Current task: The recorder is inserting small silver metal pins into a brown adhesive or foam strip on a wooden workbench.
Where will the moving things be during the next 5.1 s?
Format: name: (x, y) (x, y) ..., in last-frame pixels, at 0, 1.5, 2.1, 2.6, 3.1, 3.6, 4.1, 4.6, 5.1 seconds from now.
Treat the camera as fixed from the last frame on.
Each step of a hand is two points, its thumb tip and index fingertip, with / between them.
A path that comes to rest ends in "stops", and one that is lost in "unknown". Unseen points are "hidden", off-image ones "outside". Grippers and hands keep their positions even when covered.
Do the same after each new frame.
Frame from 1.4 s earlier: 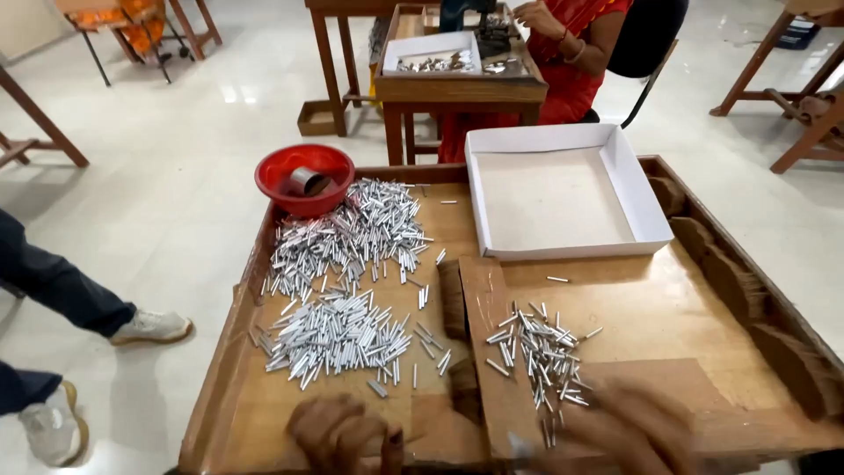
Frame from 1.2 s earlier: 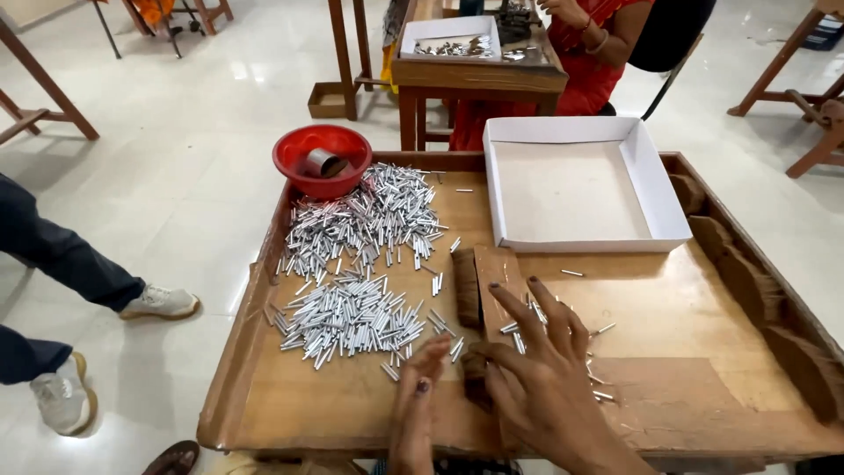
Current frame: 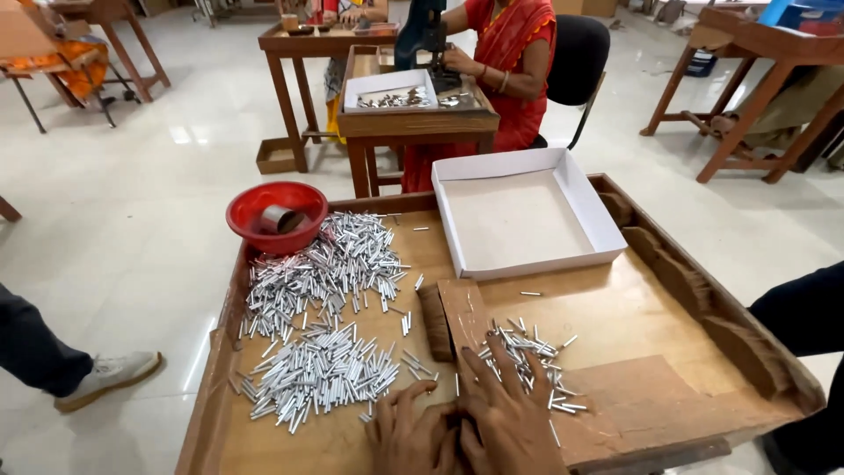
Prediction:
left hand: (449, 433)/(451, 402) (410, 441)/(409, 427) (372, 429)/(372, 420) (392, 419)/(392, 410) outside/(441, 464) (462, 467)/(459, 446) (474, 458)/(471, 441) (468, 457)/(475, 457) (384, 415)/(380, 411)
right hand: (464, 427)/(459, 403) outside (497, 471)/(479, 451) (480, 458)/(474, 448) (473, 467)/(473, 447) (476, 461)/(477, 446) (494, 463)/(500, 454) (516, 461)/(510, 456) (522, 446)/(508, 437)

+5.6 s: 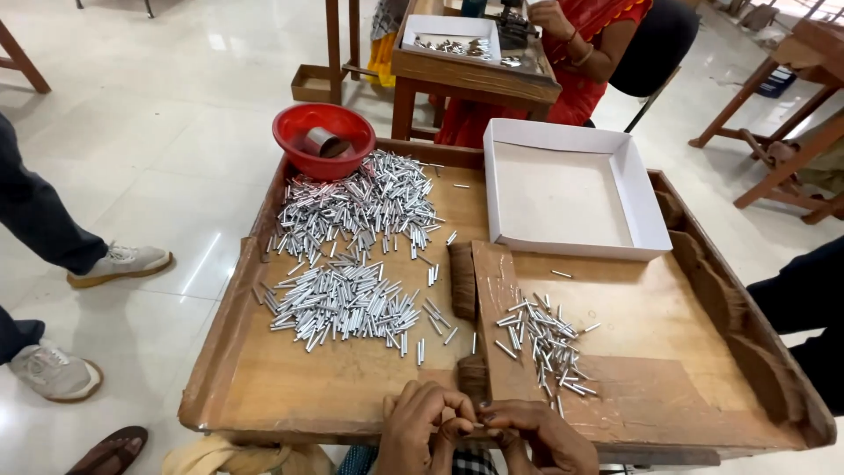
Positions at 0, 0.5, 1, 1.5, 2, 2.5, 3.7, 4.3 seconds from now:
left hand: (470, 413)/(461, 422) (465, 420)/(458, 424) (457, 411)/(449, 413) (461, 420)/(453, 424) (460, 417)/(447, 375) (462, 389)/(462, 368) (465, 415)/(461, 413) (410, 364)/(413, 354)
right hand: (503, 426)/(499, 419) (513, 441)/(503, 423) (487, 432)/(482, 412) (494, 437)/(487, 426) (515, 393)/(520, 379) (477, 391)/(475, 373) (503, 419)/(498, 406) (494, 409)/(486, 404)

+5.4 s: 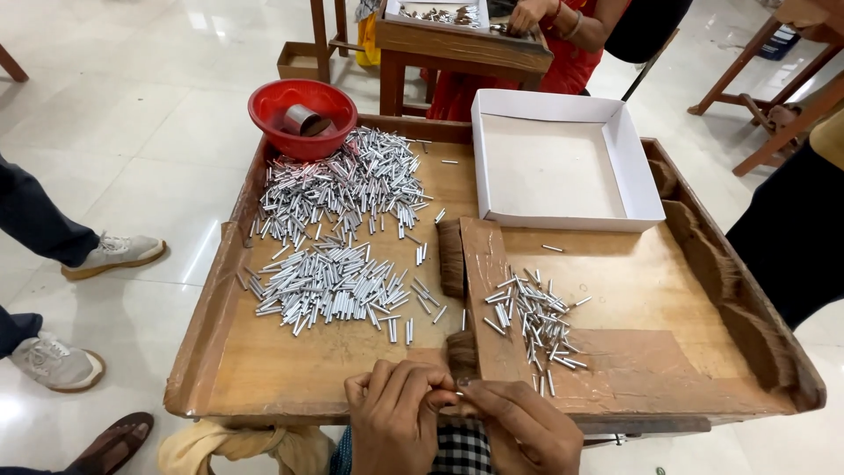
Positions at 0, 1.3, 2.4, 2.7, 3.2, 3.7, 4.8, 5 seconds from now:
small silver metal tube: (458, 393) (423, 393) (381, 364) (387, 371) (385, 372) (435, 401) hidden hidden
left hand: (449, 385)/(443, 386) (408, 385)/(409, 383) (367, 364)/(366, 361) (374, 372)/(372, 367) (370, 370)/(366, 367) (425, 392)/(422, 394) (457, 366)/(455, 349) (456, 369)/(455, 355)
right hand: (485, 408)/(472, 393) (456, 384)/(443, 379) (432, 374)/(429, 367) (426, 375)/(416, 346) (432, 386)/(413, 350) (463, 399)/(455, 387) (470, 369)/(470, 355) (479, 377)/(480, 363)

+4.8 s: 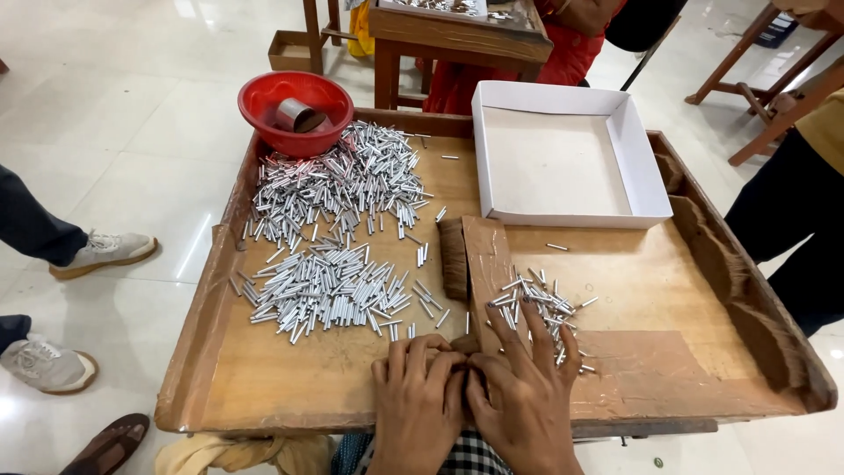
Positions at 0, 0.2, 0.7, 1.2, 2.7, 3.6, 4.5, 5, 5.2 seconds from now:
left hand: (461, 373)/(458, 355) (460, 377)/(458, 362) (467, 383)/(461, 382) (464, 400)/(460, 395) (456, 390)/(447, 399) (445, 396)/(440, 401) (454, 375)/(456, 347) (471, 384)/(472, 365) (474, 390)/(469, 385)
right hand: (475, 376)/(474, 362) (485, 386)/(485, 371) (490, 402)/(486, 369) (496, 406)/(487, 393) (502, 402)/(493, 395) (491, 408)/(486, 387) (471, 374)/(472, 355) (493, 393)/(503, 389) (487, 408)/(499, 363)

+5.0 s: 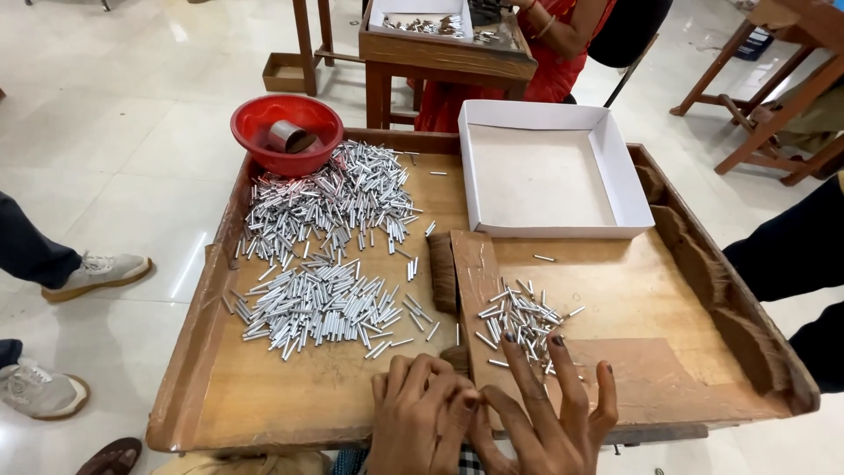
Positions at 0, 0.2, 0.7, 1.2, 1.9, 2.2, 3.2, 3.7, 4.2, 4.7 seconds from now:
short bundle of brown bristles: (455, 362) (455, 362) (455, 362) (455, 362) (421, 382) (407, 390) (455, 374) stops
left hand: (460, 393)/(461, 375) (462, 399)/(458, 394) (447, 412)/(447, 411) (391, 399)/(387, 392) (411, 439)/(376, 392) (386, 447)/(343, 384) (417, 407)/(422, 414) (431, 374)/(426, 368) (462, 397)/(453, 399) (449, 378)/(445, 382)
right hand: (481, 402)/(491, 398) (476, 417)/(487, 372) (486, 409)/(477, 400) (431, 415)/(421, 375) (420, 428)/(427, 371) (420, 396)/(411, 364) (476, 416)/(462, 405) (501, 412)/(488, 394) (490, 407)/(490, 398) (488, 388)/(483, 378)

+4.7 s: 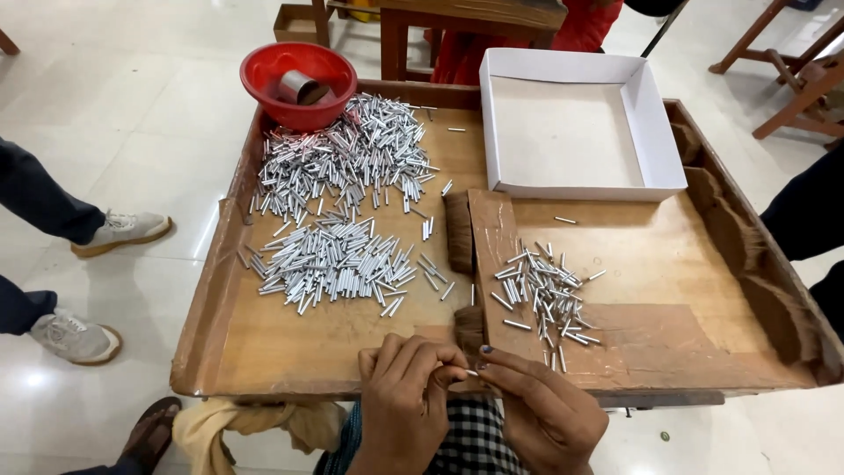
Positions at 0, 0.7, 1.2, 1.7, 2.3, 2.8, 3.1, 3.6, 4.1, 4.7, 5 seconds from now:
small silver metal tube: (471, 373) (440, 385) (365, 363) (413, 386) (448, 396) (472, 427) (475, 433) hidden hidden hidden hidden
left hand: (460, 363)/(456, 366) (430, 382)/(424, 381) (353, 369)/(357, 359) (399, 385)/(399, 377) (432, 393)/(432, 393) (459, 421)/(456, 420) (458, 423)/(457, 424) (460, 401)/(442, 343) (463, 381)/(461, 363) (478, 386)/(471, 383) (474, 395)/(474, 398)
right hand: (499, 373)/(494, 363) (457, 388)/(450, 370) (409, 389)/(402, 387) (436, 389)/(422, 372) (462, 404)/(477, 370) (491, 429)/(489, 424) (494, 439)/(492, 431) (473, 370)/(473, 349) (480, 386)/(481, 372) (500, 398)/(501, 372) (517, 396)/(503, 386)

